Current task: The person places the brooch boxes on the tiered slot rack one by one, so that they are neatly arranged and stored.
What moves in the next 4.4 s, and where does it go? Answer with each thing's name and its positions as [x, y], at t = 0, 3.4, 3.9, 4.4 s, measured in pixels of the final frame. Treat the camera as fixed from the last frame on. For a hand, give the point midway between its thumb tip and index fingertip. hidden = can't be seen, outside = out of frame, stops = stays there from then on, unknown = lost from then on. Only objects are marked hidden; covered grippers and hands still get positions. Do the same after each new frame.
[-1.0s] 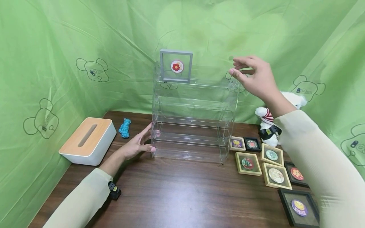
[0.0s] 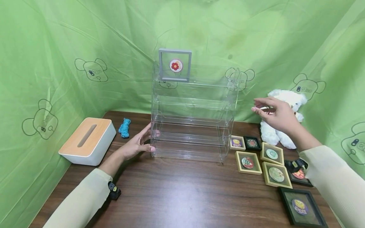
large black brooch box with purple badge: [301, 207] [295, 204] [281, 172] [272, 147]
right hand: [254, 105] [306, 191] [299, 164] [291, 140]

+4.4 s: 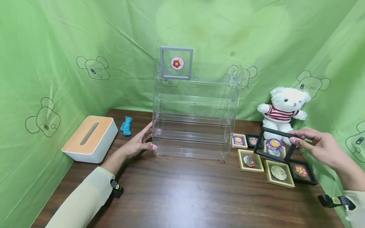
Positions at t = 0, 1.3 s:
large black brooch box with purple badge: [275, 145] [239, 60]
right hand: [294, 138] [259, 50]

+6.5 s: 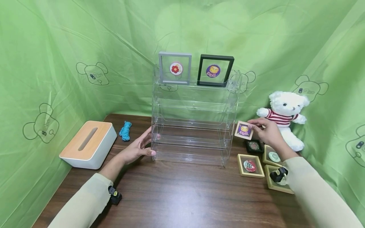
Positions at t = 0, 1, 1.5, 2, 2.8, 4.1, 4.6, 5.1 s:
small cream brooch box with purple badge: [244, 130] [239, 95] [196, 92] [179, 92] [173, 96] stops
right hand: [250, 125] [249, 87] [200, 84] [180, 85] [176, 89] [233, 110] [248, 126] [255, 137]

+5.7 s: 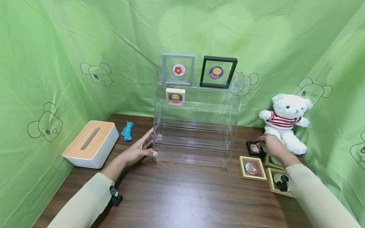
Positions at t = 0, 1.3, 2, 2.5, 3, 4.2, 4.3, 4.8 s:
small black brooch box with red floral badge: [255, 148] [250, 142] [261, 117] [241, 104] [218, 97] [209, 100] stops
right hand: [258, 144] [257, 137] [270, 111] [250, 97] [224, 89] [214, 93] stops

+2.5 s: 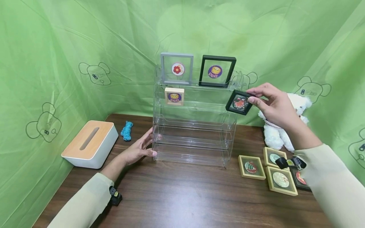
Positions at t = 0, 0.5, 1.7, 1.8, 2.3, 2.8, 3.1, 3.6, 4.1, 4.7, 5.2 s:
small black brooch box with red floral badge: [240, 103] [217, 96] [208, 100] stops
right hand: [249, 96] [223, 88] [213, 92] [213, 92] [214, 91] [232, 92] [244, 111] [251, 140] [255, 158] [254, 160] [256, 157]

